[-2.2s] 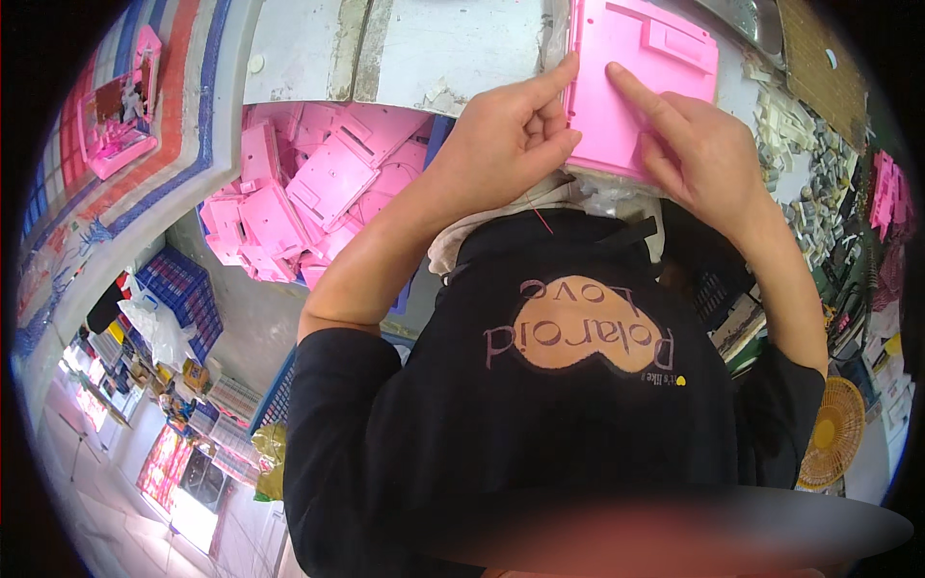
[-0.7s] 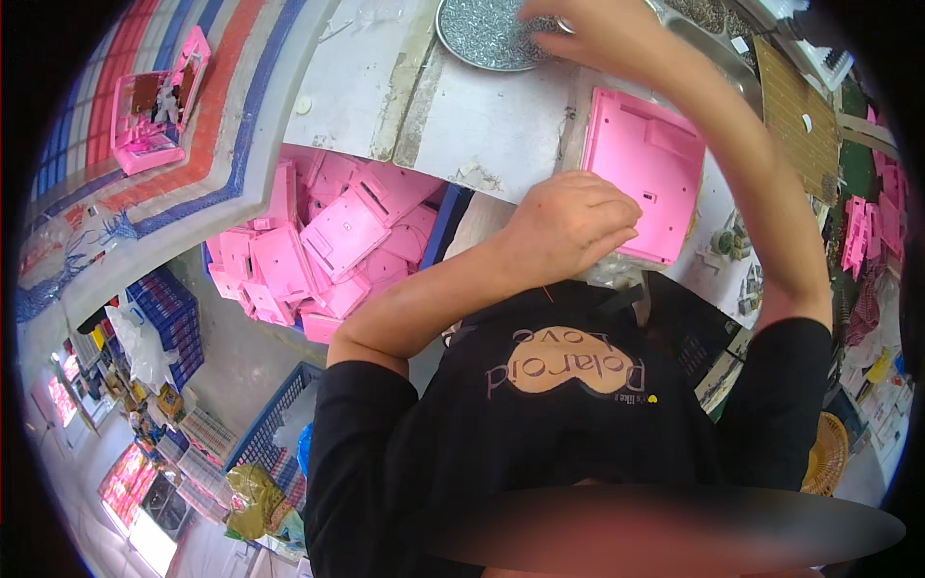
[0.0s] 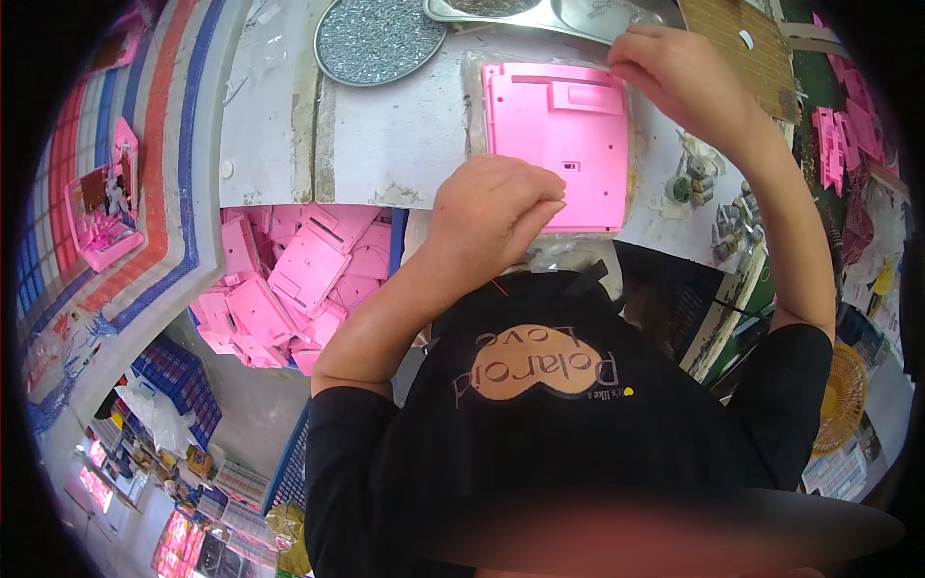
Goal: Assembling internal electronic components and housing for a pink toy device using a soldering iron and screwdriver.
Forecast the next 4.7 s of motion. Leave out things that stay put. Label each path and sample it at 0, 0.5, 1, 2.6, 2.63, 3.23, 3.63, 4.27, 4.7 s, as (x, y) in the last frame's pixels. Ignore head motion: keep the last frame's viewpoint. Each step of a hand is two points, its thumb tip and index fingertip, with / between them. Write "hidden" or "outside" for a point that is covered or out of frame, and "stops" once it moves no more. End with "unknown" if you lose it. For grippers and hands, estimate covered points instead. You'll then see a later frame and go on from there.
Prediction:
left hand: (553, 203)/(556, 194) (557, 202)/(560, 194) (548, 200)/(551, 191) (560, 241)/(560, 244) (561, 241)/(559, 244) (513, 92)/(481, 97) (515, 91)/(479, 105) (519, 91)/(475, 105) (370, 36)/(349, 46)
right hand: (621, 63)/(617, 55) (618, 66)/(638, 66) (616, 146)/(616, 136) (583, 216)/(576, 201) (589, 202)/(582, 186) (659, 180)/(656, 172) (616, 186)/(621, 179) (614, 198)/(614, 174) (702, 107)/(708, 89)

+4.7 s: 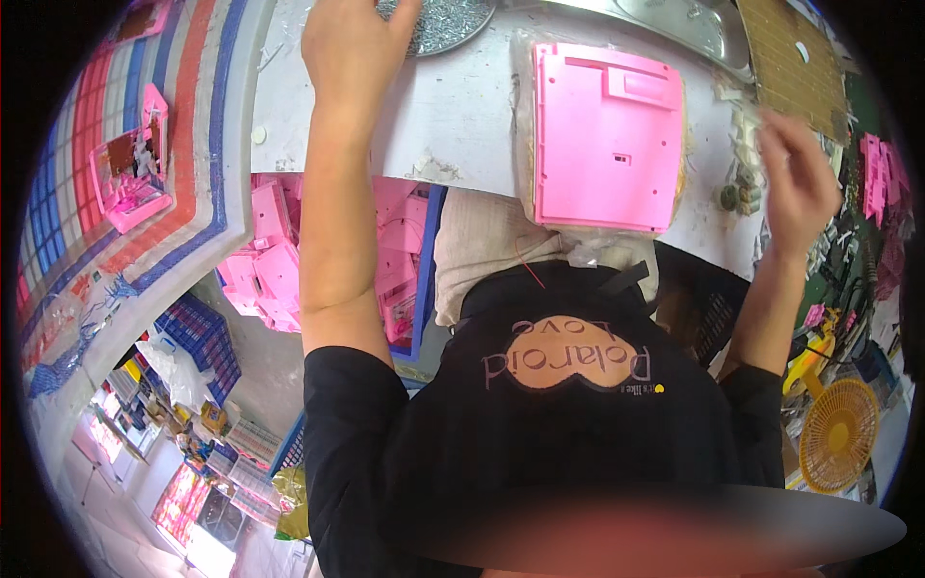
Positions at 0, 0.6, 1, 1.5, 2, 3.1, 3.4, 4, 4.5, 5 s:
dark gray electric screwdriver: hidden hidden (841, 187) (825, 142) (848, 193) (809, 336) (753, 373) (832, 254) (834, 102) (838, 174)
left hand: (421, 3)/(399, 12) (438, 18)/(429, 18) (615, 164)/(617, 147) (467, 6)/outside (620, 154)/(621, 145) (599, 142)/(597, 127) (617, 174)/(613, 164) (621, 183)/(627, 166) (619, 186)/(629, 169) (617, 181)/(617, 169)

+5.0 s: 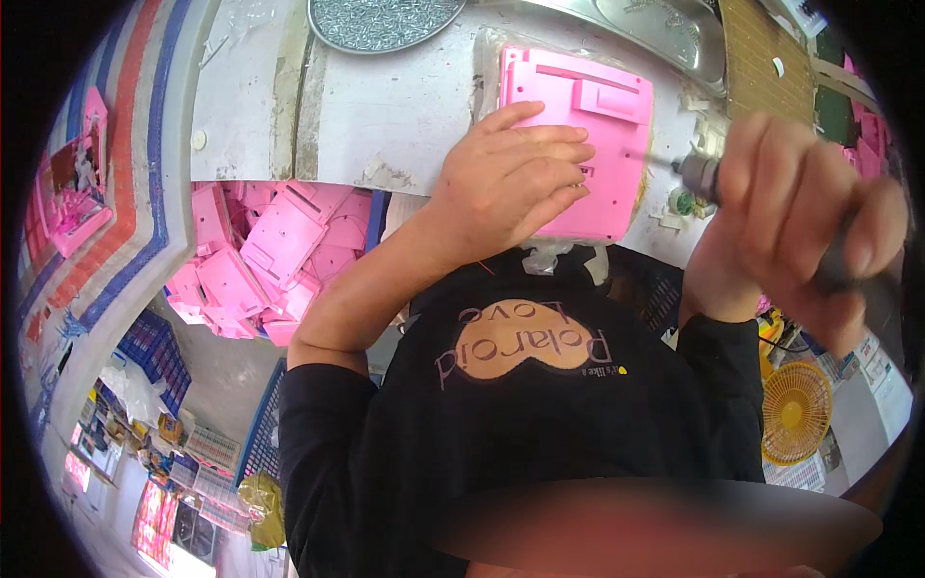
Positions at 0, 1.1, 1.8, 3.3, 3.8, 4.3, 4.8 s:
dark gray electric screwdriver: (817, 238) (776, 268) (693, 20) (645, 280) (632, 282) (642, 386) (600, 386)
left hand: (575, 189)/(577, 179) (546, 185)/(550, 170) (546, 188)/(536, 184) (386, 3)/(375, 1) (487, 118)/(481, 110) (513, 203)/(522, 188) (516, 212)/(548, 180)
right hand: (822, 344)/(843, 252) (781, 410)/(813, 300) (555, 14)/(578, 11) (565, 285)/(545, 219) (504, 264)/(512, 226) (611, 395)/(591, 324) (488, 325)/(508, 312)

